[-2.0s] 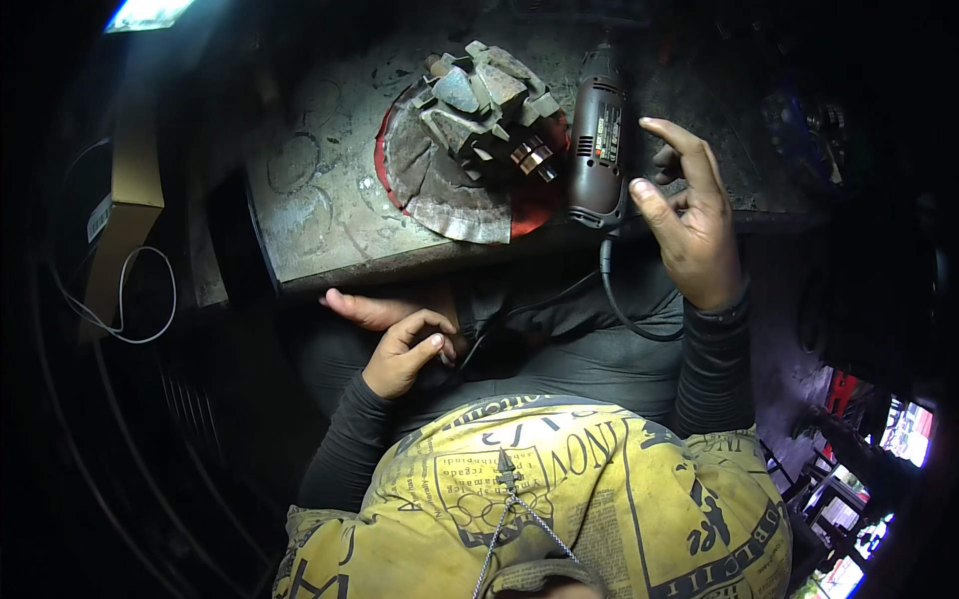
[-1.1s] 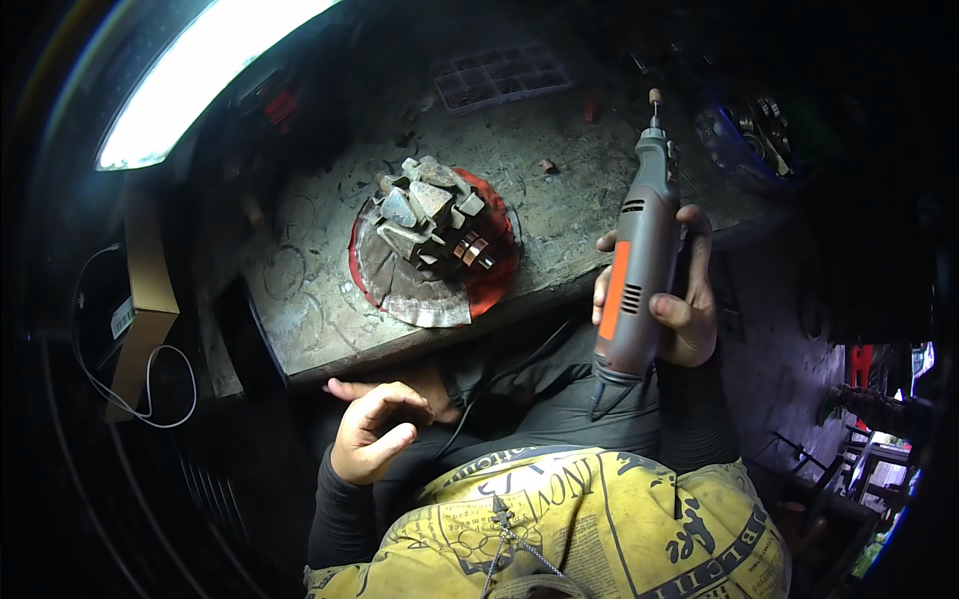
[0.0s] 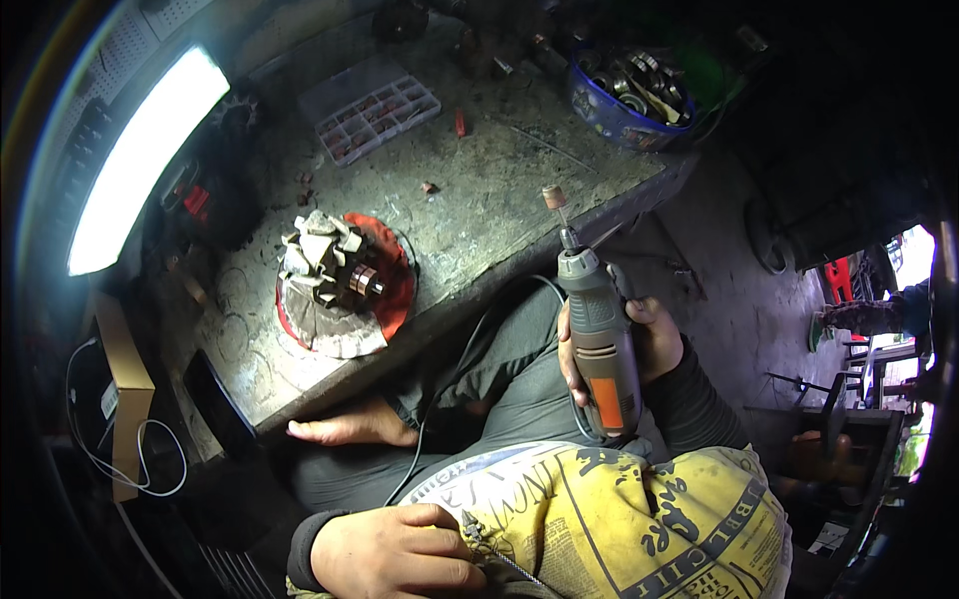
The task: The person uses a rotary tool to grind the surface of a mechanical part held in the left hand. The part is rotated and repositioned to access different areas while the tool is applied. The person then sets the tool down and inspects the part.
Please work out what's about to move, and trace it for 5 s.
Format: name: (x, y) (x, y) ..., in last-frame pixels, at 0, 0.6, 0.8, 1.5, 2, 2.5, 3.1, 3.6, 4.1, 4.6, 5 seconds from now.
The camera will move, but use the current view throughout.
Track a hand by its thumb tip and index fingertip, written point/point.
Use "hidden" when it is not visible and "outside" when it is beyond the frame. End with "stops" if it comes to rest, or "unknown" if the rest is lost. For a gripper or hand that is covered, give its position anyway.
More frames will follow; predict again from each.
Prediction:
grey corded rotary tool: (599, 335) (621, 311) (621, 308) (625, 309) (637, 302) (642, 294) (634, 239) (639, 271) (604, 316) (533, 329) (500, 351)
left hand: outside outside outside outside (242, 593)/outside (576, 571)/(595, 564) (630, 477)/(643, 483) outside/(528, 594) (360, 518)/(378, 505) (361, 265)/(358, 208) (353, 323)/(345, 262)
right hand: (639, 299)/(557, 335) (651, 274)/(596, 307) (651, 274)/(595, 305) (654, 270)/(602, 303) (654, 265)/(613, 296) (658, 264)/(619, 293) (659, 267)/(623, 295) (659, 265)/(619, 291) (628, 264)/(575, 309) (530, 289)/(515, 332) (503, 367)/(481, 348)

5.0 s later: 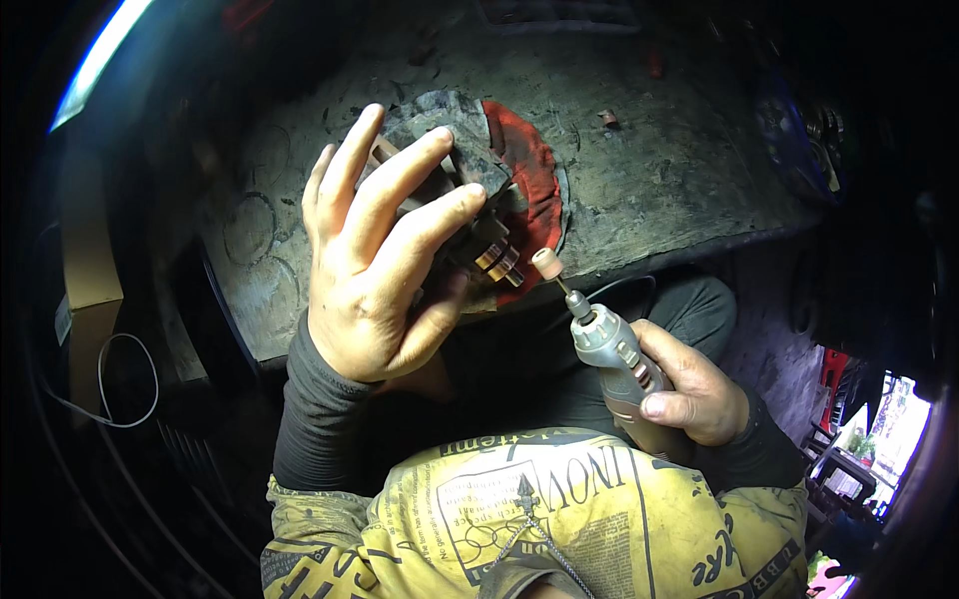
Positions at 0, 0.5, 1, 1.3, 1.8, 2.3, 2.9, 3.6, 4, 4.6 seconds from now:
grey corded rotary tool: (631, 380) (614, 373) (612, 378) (607, 375) (613, 373) (602, 380) (602, 381) (578, 394) (631, 407) (601, 412)
metal alternator rotor with copper rings: (442, 192) (428, 202) (445, 192) (441, 194) (452, 191) (442, 199) (436, 201) (430, 208) (389, 233) (366, 262)
left hand: (450, 275)/(480, 189) (521, 349)/(473, 205) (482, 312)/(461, 204) (530, 341)/(494, 203) (549, 341)/(497, 185) (552, 355)/(488, 192) (553, 350)/(479, 193) (530, 367)/(462, 195) (512, 398)/(407, 239) (505, 407)/(389, 274)
right hand: (635, 408)/(596, 355) (595, 417)/(599, 362) (595, 423)/(598, 367) (592, 421)/(594, 365) (594, 418)/(597, 363) (586, 422)/(588, 367) (587, 423)/(587, 365) (574, 444)/(574, 382) (638, 469)/(611, 389) (604, 475)/(602, 409)

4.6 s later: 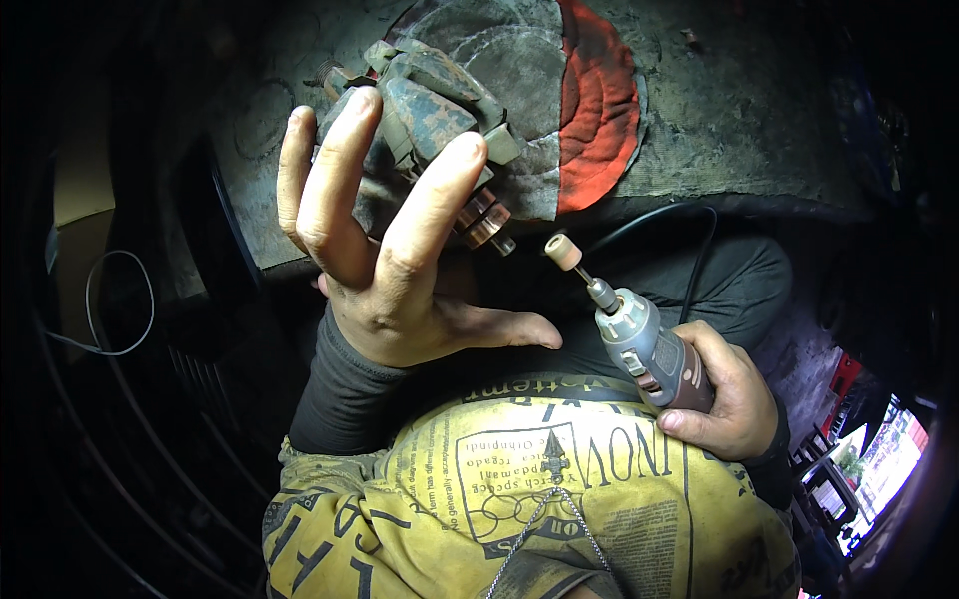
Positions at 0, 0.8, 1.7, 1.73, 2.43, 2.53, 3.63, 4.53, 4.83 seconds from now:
grey corded rotary tool: (656, 356) (615, 364) (602, 378) (600, 379) (610, 369) (609, 372) (614, 375) (608, 380) (607, 380)
metal alternator rotor with copper rings: (420, 135) (387, 153) (381, 159) stops
left hand: (559, 334)/(458, 132) (546, 335)/(372, 160) (526, 344)/(348, 202) (527, 345)/(348, 201) (546, 330)/(366, 192) (545, 335)/(368, 193) (534, 349)/(392, 211) stops
right hand: (651, 429)/(656, 354) (596, 429)/(622, 358) (592, 443)/(617, 370) (592, 444)/(616, 371) (594, 439)/(621, 368) (594, 442)/(621, 370) (594, 448)/(632, 376) stops

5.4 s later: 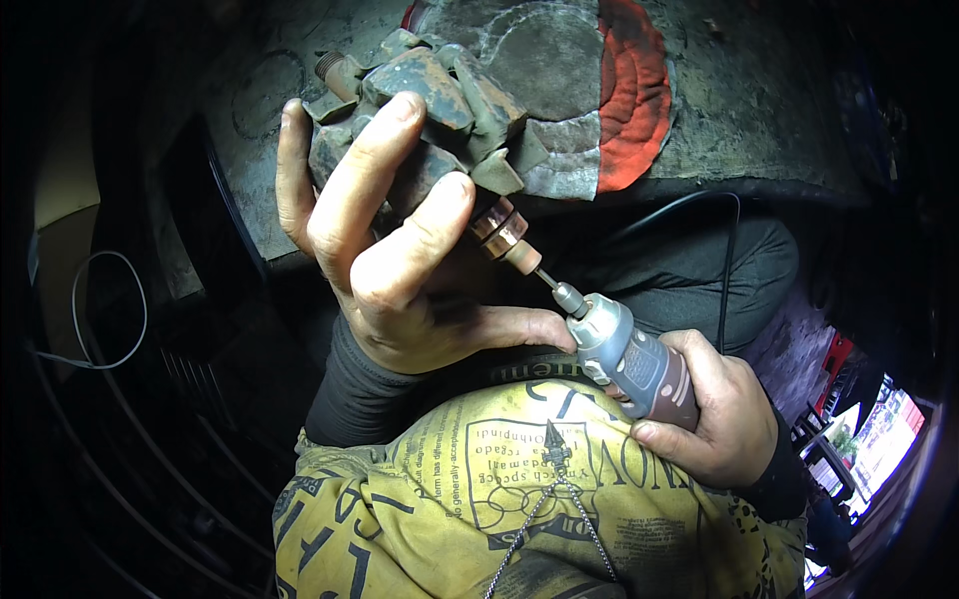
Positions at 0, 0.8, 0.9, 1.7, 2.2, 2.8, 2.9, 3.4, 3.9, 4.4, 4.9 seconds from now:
grey corded rotary tool: (634, 362) (628, 363) (617, 369) (592, 389) (585, 389) (591, 387) (599, 383) (596, 384) (594, 383) (593, 385) (611, 375)
metal alternator rotor with copper rings: (420, 138) (415, 133) (414, 130) (378, 147) (368, 148) (370, 150) (369, 151) (370, 151) (379, 147) (371, 151) (371, 149)
left hand: (569, 344)/(460, 177) (563, 327)/(435, 170) (551, 335)/(404, 173) (522, 352)/(343, 206) (516, 348)/(325, 207) (516, 350)/(330, 207) (526, 348)/(328, 203) (529, 345)/(334, 206) (533, 350)/(358, 195) (532, 348)/(344, 208) (528, 345)/(345, 208)
right hand: (625, 434)/(654, 359) (621, 430)/(652, 359) (615, 439)/(645, 364) (599, 459)/(633, 385) (592, 460)/(625, 385) (593, 460)/(627, 385) (597, 458)/(631, 383) (596, 456)/(630, 381) (597, 454)/(629, 381) (596, 456)/(629, 381) (616, 443)/(642, 370)

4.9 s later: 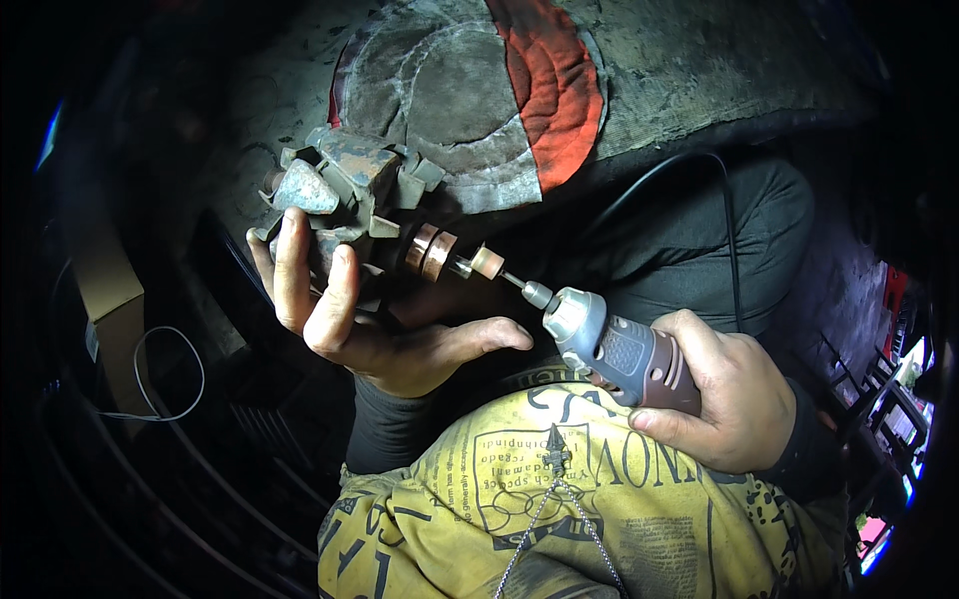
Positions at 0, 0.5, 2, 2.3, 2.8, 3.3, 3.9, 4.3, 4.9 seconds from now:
grey corded rotary tool: (623, 353) (686, 313) (677, 305) (671, 306) (667, 302) (667, 303) (657, 310) (658, 311) (667, 304)
metal alternator rotor with copper rings: (348, 204) (350, 211) (433, 119) (430, 113) (467, 115) (481, 122) stops
left hand: (532, 337)/(332, 254) (344, 270)/(417, 153) (604, 299)/(460, 77) (606, 286)/(456, 70) (613, 282)/(494, 80) (615, 285)/(504, 90) (609, 288)/(489, 91) (613, 288)/(499, 94) (614, 283)/(494, 87)
right hand: (636, 420)/(656, 344) (690, 387)/(688, 319) (676, 376)/(684, 308) (669, 375)/(680, 305) (678, 368)/(682, 304) (672, 366)/(680, 304) (669, 370)/(676, 308) (675, 372)/(678, 312) (667, 369)/(675, 309)

